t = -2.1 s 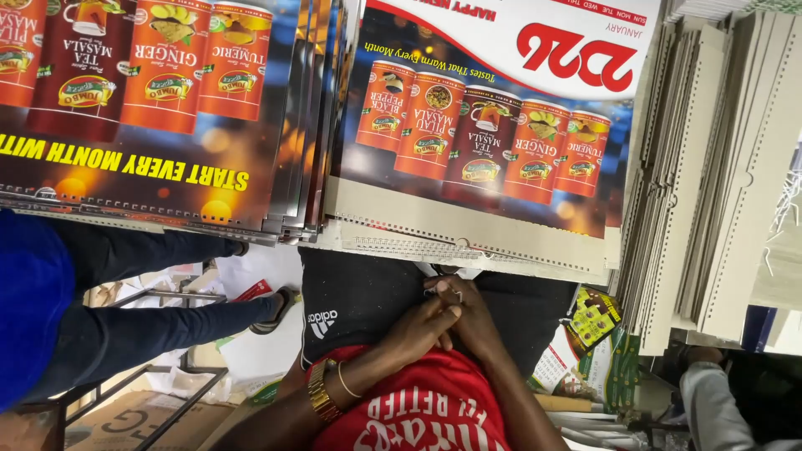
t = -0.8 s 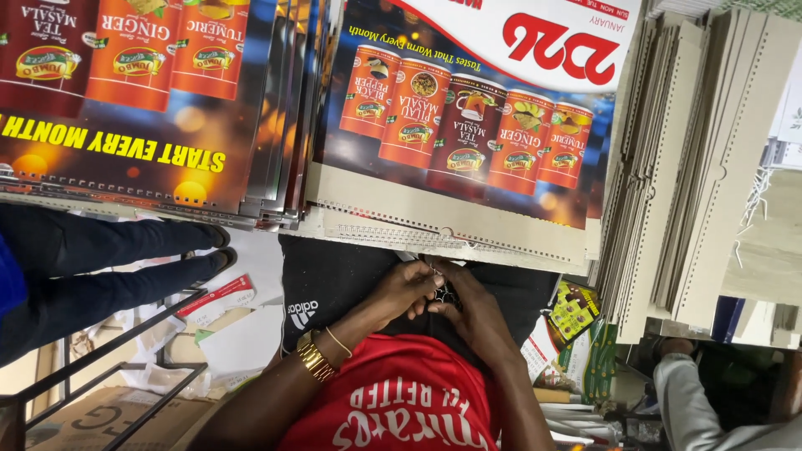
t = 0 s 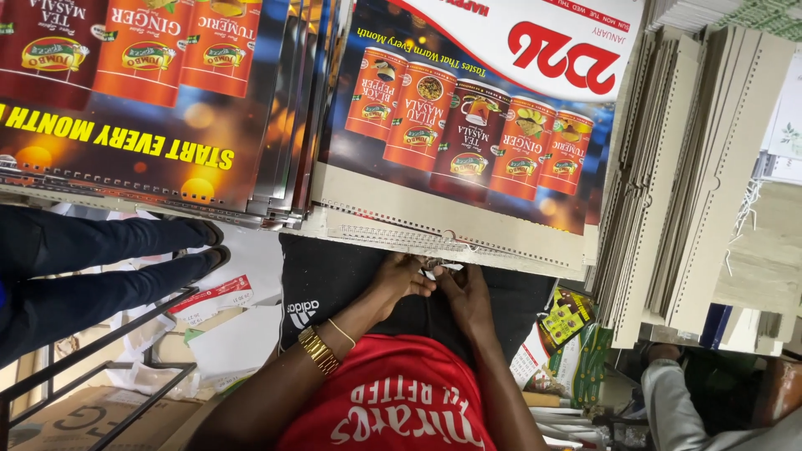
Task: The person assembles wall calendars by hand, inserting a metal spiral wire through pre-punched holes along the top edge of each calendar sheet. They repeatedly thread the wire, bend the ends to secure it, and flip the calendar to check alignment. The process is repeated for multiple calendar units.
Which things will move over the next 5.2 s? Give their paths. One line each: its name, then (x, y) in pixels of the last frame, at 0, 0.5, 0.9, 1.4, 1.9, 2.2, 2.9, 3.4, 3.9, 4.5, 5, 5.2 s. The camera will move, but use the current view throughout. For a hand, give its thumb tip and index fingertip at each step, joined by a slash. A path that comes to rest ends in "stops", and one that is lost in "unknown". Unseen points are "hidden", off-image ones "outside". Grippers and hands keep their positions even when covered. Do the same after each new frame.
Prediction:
perforated cardboard strip: (451, 218) (451, 218) (444, 222) (527, 200) (675, 156) (671, 196) (671, 196) hidden hidden hidden hidden hidden
2026 spice calendar sheet set: (479, 88) (479, 88) (479, 88) (479, 88) (479, 88) (479, 88) (500, 65) stops
left hand: (419, 257)/(424, 260) (432, 271)/(443, 259) (435, 276)/(448, 268) (446, 288)/(453, 284) (439, 287)/(451, 283) (443, 291)/(454, 285) (452, 245)/(499, 208) (456, 244)/(477, 225) (577, 209)/(570, 164) (642, 187)/(576, 115) (629, 183)/(576, 116) (628, 181)/(577, 116)
right hand: (439, 270)/(452, 274) (471, 263)/(479, 248) (464, 264)/(484, 212) (558, 296)/(584, 266) (626, 244)/(654, 239) (498, 261)/(514, 229) (536, 246)/(527, 237) (626, 282)/(574, 290) (585, 271)/(578, 285) (576, 289)/(570, 288) stops

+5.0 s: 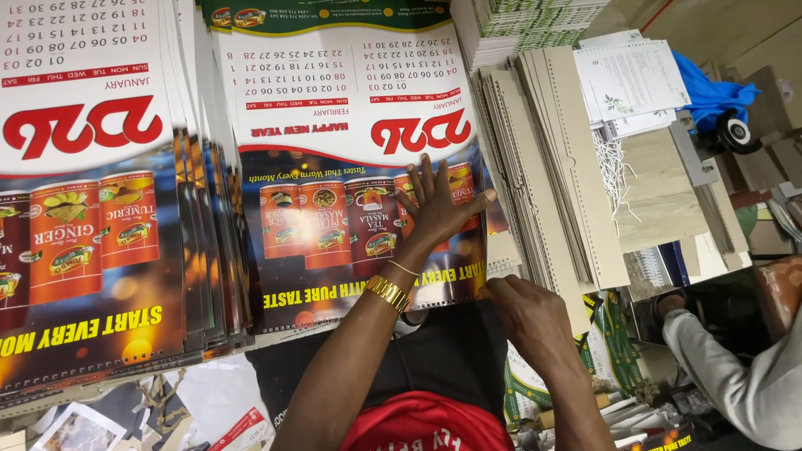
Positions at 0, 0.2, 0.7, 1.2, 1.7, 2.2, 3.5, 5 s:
2026 spice calendar sheet set: (357, 150) (358, 149) (360, 152) (357, 151) (363, 159) (373, 161) (378, 184) (373, 162)
left hand: (492, 194)/(440, 158) (490, 194)/(441, 158) (486, 194)/(442, 162) (489, 200)/(445, 167) (479, 186)/(446, 168) (416, 185)/(407, 157) (367, 214)/(351, 170) (362, 210)/(354, 175)
right hand: (494, 293)/(494, 299) (490, 292)/(493, 297) (525, 271)/(526, 249) (484, 246)/(504, 221) (502, 276)/(488, 278) (509, 269)/(504, 293) (422, 320)/(402, 310) (512, 285)/(507, 272)

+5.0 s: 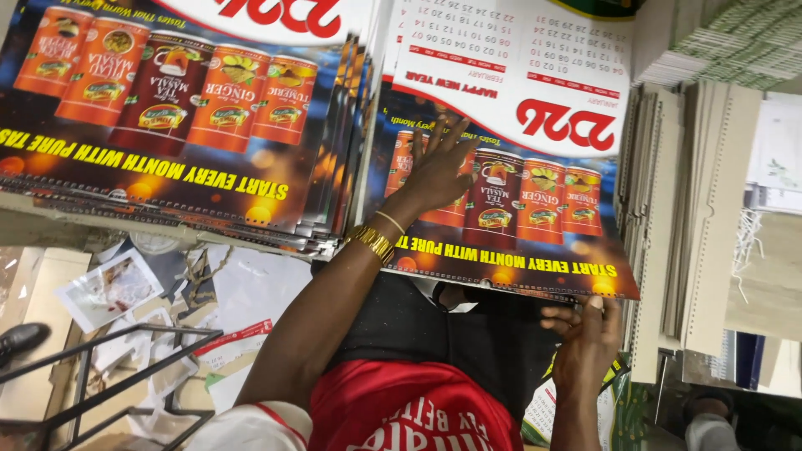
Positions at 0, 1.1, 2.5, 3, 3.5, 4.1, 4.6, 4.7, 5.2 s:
left hand: (475, 177)/(479, 142) (614, 196)/(575, 171) (604, 190)/(569, 179) (596, 188)/(563, 173) (465, 174)/(465, 148) (445, 190)/(460, 155) (442, 185)/(463, 154) (442, 185)/(462, 156) (490, 258)/(498, 201)
right hand: (598, 305)/(594, 292) (551, 284)/(556, 291) (632, 245)/(628, 240) (630, 292)/(610, 275) (566, 293)/(547, 291) (458, 282)/(449, 284) (382, 271)/(380, 271) (386, 266)/(383, 270) (467, 273)/(478, 248)

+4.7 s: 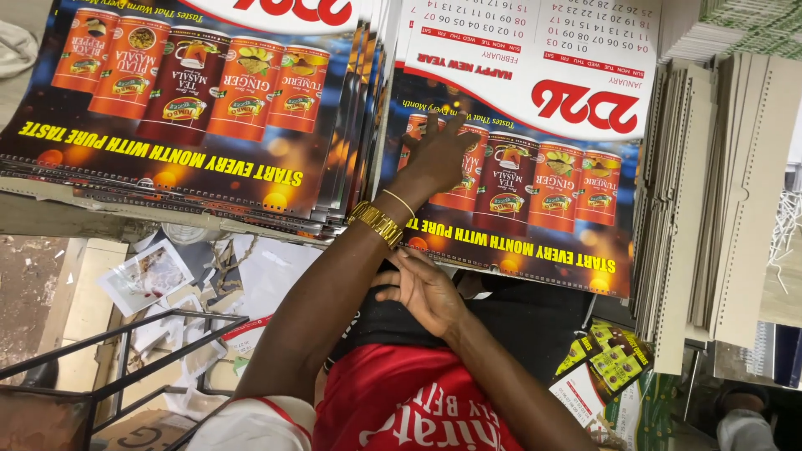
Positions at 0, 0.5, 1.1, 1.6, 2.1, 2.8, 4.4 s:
2026 spice calendar sheet set: (516, 128) (516, 125) (504, 124) (505, 130) (508, 126) (510, 112) (525, 139)
calendar sheet with yellow tins: hidden hidden (545, 262) (558, 269) (576, 267) (565, 214) (748, 429)
left hand: (455, 172)/(475, 141) (499, 242)/(509, 185) (439, 239)/(460, 212) (436, 248)/(457, 223) (444, 242)/(464, 220) (432, 211)/(444, 205) (457, 254)/(473, 241)
right hand: (397, 252)/(394, 256) (479, 260)/(491, 234) (500, 276)/(506, 250) (497, 278)/(511, 261) (517, 255)/(518, 252) (618, 252)/(698, 275) outside

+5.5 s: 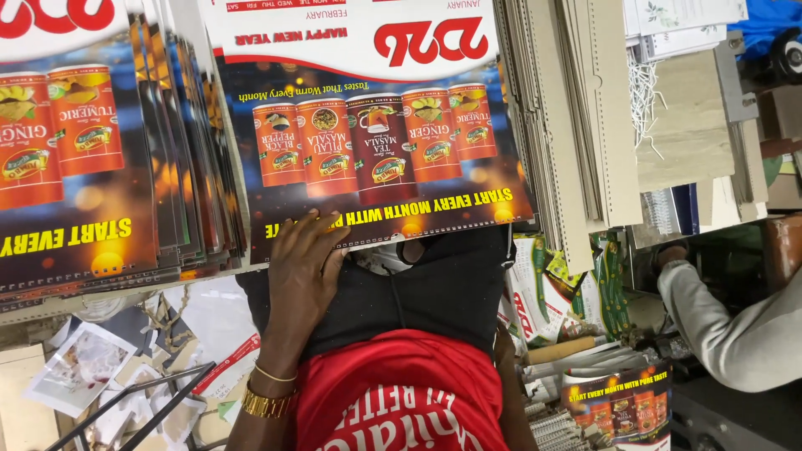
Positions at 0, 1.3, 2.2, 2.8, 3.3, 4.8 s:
2026 spice calendar sheet set: (373, 100) (357, 123) (359, 124) (360, 126) (359, 126) (150, 116)
left hand: (343, 248)/(349, 230) (278, 300)/(240, 277) (282, 291)/(252, 271) (279, 290)/(251, 271) (278, 291)/(246, 273) (40, 385)/outside
right hand: (498, 322)/(501, 316) (519, 238)/(544, 224) (508, 237)/(536, 224) (508, 240)/(537, 226) (517, 240)/(533, 230) (412, 255)/(395, 266)

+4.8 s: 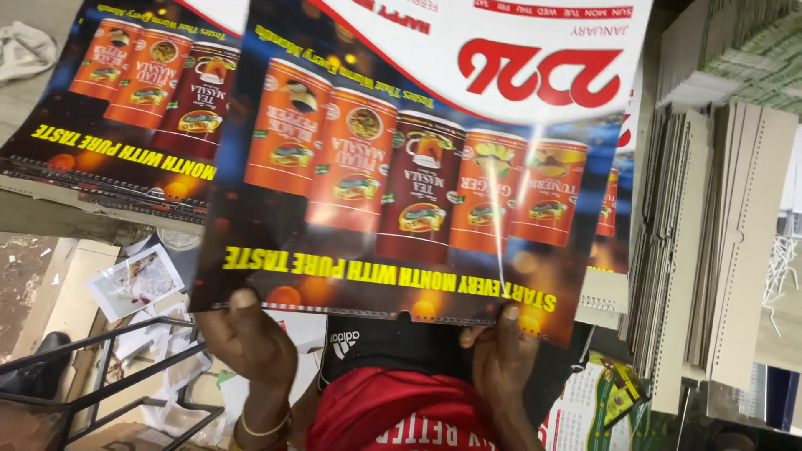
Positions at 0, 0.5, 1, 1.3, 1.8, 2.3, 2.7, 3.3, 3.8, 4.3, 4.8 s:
2026 spice calendar sheet set: (432, 138) (187, 64) (222, 69) (231, 93) stops
2026 spice calendar sheet set: (614, 194) (614, 194) (614, 194) (614, 194) (614, 194) (518, 139) (513, 150) (509, 157) (506, 157) (501, 156) (500, 153)
perforated cardboard strip: (604, 288) (604, 288) (604, 288) (604, 288) (503, 279) (508, 269) (504, 277) (501, 279) (498, 278) stops
left hand: (241, 290)/(210, 251) (10, 189)/(26, 199) (17, 161)/(0, 167) (164, 267)/(135, 274) (426, 280)/(426, 245) (402, 268)/(413, 253) (388, 281)/(390, 277) (389, 275)/(397, 289) (385, 280)/(380, 258) (395, 278)/(401, 255) (395, 274)/(401, 249)
right hand: (512, 307)/(489, 310) (294, 239)/(343, 207) (352, 287)/(341, 279) (470, 289)/(468, 278) (481, 285)/(477, 280) (479, 287)/(488, 280) (456, 291)/(458, 286) (448, 297)/(451, 291) (408, 283)/(410, 275) (405, 272)/(397, 270) (405, 262)/(396, 265)

